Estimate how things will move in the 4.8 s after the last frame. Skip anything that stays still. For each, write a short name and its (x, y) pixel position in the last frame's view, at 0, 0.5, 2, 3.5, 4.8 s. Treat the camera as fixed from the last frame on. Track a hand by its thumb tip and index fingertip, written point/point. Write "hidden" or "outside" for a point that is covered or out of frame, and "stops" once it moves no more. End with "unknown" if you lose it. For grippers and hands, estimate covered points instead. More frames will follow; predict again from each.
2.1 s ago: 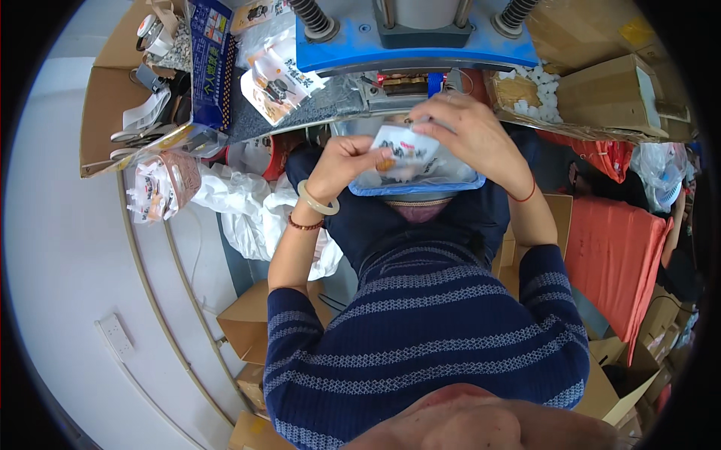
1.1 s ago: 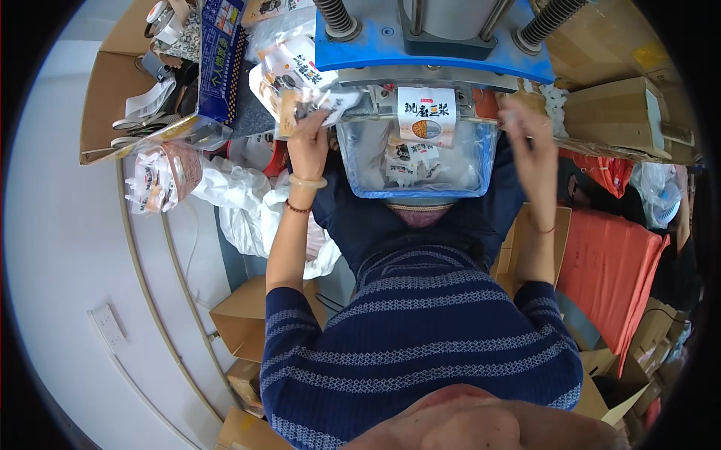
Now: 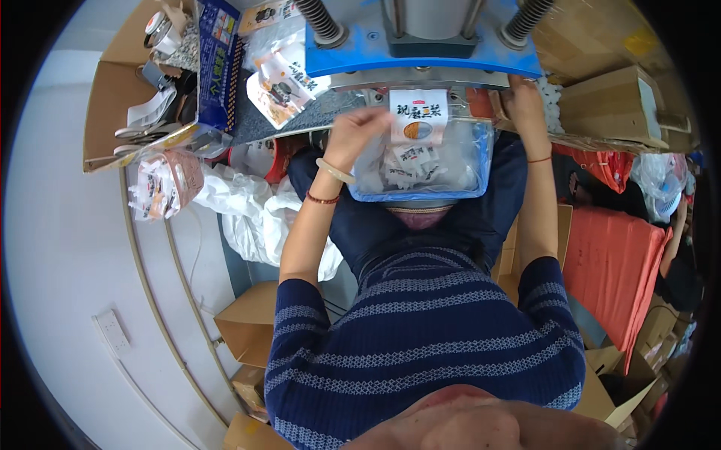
printed white pouch: (281, 91) (323, 122) (419, 121) hidden hidden
printed white pouch: hidden (283, 88) (317, 115) (415, 130) hidden
printed white pouch: hidden hidden hidden (278, 94) (415, 163)
left hand: (388, 118)/(387, 112) (327, 137)/(329, 122) (328, 132)/(331, 112) (404, 114)/(411, 116) (407, 153)/(415, 151)
right hand: (505, 87)/(508, 78) (502, 117)/(503, 105) (527, 90)/(531, 80) (501, 95)/(505, 88) (445, 114)/(448, 100)

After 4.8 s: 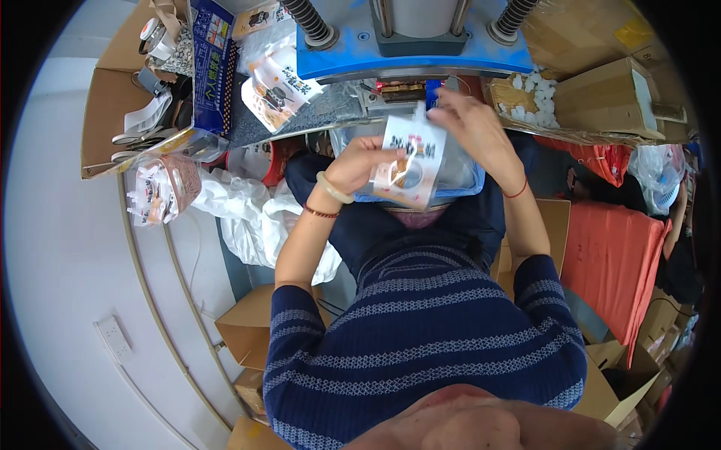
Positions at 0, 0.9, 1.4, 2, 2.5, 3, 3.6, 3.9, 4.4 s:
printed white pouch: (409, 162) (413, 117) hidden hidden hidden hidden hidden hidden hidden
printed white pouch: (277, 92) (309, 124) (387, 141) (411, 130) (412, 128) hidden hidden hidden hidden
printed white pouch: hidden hidden (275, 94) (275, 94) (304, 126) (394, 146) (410, 119) (410, 119) hidden
printed white pouch: hidden hidden hidden hidden hidden (274, 96) (274, 96) (308, 119) (364, 140)
white plastic spout: hidden (518, 78) (404, 121) hidden hidden hidden hidden hidden hidden
white plastic spout: hidden hidden hidden hidden (518, 97) (407, 124) hidden hidden hidden
white plastic spout: hidden hidden hidden hidden hidden hidden hidden (511, 83) (410, 126)
left hand: (401, 152)/(408, 149) (313, 135)/(315, 117) (386, 154)/(386, 146) (403, 115)/(411, 118) (312, 139)/(315, 123) (379, 159)/(379, 151) (367, 111)/(359, 103) (328, 137)/(317, 114) (352, 154)/(352, 137)
right hand: (438, 112)/(441, 98) (521, 81)/(523, 68) (420, 127)/(417, 106) (501, 95)/(504, 89) (507, 101)/(514, 92) (416, 128)/(412, 112) (502, 85)/(500, 76) (514, 87)/(511, 76) (412, 142)/(412, 121)

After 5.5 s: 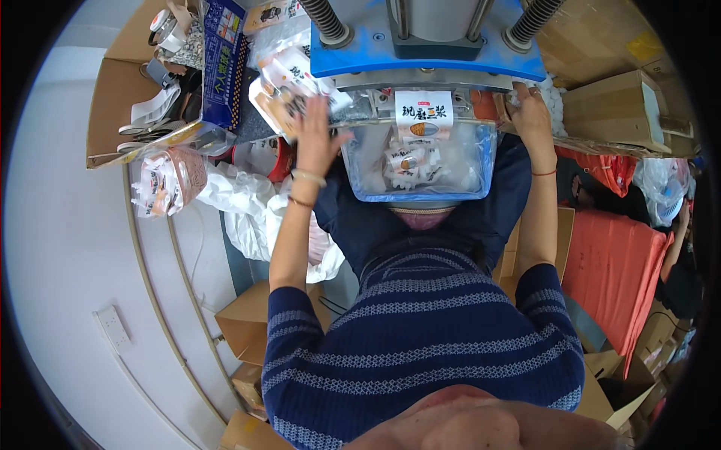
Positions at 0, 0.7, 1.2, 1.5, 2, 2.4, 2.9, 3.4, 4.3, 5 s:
printed white pouch: (302, 107) (397, 137) (419, 142) (423, 126) (424, 124) hidden hidden hidden hidden hidden
printed white pouch: hidden (286, 90) (286, 90) (286, 90) (322, 121) (386, 138) (422, 147) (423, 128) hidden hidden
printed white pouch: hidden hidden hidden hidden hidden (287, 92) (287, 92) (285, 101) (409, 142) (426, 130)
white plastic spout: hidden (431, 125) (420, 90) hidden hidden hidden hidden hidden hidden hidden
white plastic spout: hidden hidden hidden hidden (533, 103) (428, 125) (427, 95) hidden hidden hidden
left hand: (347, 130)/(320, 97) (383, 149)/(383, 135) (407, 123)/(416, 126) (400, 118)/(405, 119) (325, 135)/(328, 119) (378, 150)/(381, 136) (412, 133)/(420, 134) (337, 116)/(303, 90) (392, 149)/(394, 141) (346, 105)/(325, 89)
right hand: (511, 101)/(517, 79) (433, 138)/(433, 121) (486, 95)/(494, 91) (517, 98)/(516, 84) (527, 105)/(527, 95) (436, 136)/(434, 118) (473, 103)/(477, 91) (521, 92)/(523, 74) (439, 136)/(433, 118) (523, 101)/(522, 92)

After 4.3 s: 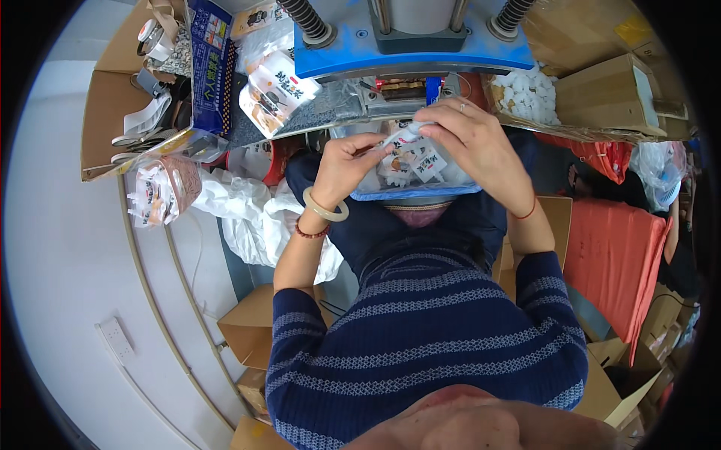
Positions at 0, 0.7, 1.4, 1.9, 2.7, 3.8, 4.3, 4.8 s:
printed white pouch: (400, 137) (418, 125) (418, 125) hidden hidden hidden hidden hidden
printed white pouch: (276, 94) (281, 88) (367, 136) (411, 129) (400, 170) stops
printed white pouch: hidden hidden (277, 98) (277, 98) (282, 93) (308, 100) (310, 122) (395, 140)
white plastic spout: hidden (514, 85) (412, 116) (410, 82) hidden hidden hidden hidden
white plastic spout: hidden hidden hidden hidden hidden hidden (504, 85) (415, 127)
left hand: (384, 146)/(385, 138) (337, 104)/(314, 90) (357, 144)/(357, 132) (399, 116)/(407, 119) (279, 104)/(239, 95) (336, 115)/(318, 98) (328, 134)/(331, 117) (393, 152)/(391, 148)
right hand: (429, 129)/(422, 112) (514, 91)/(513, 82) (412, 132)/(411, 111) (478, 91)/(486, 81) (505, 85)/(507, 72) (508, 80)/(513, 67) (504, 92)/(508, 82) (423, 133)/(421, 114)

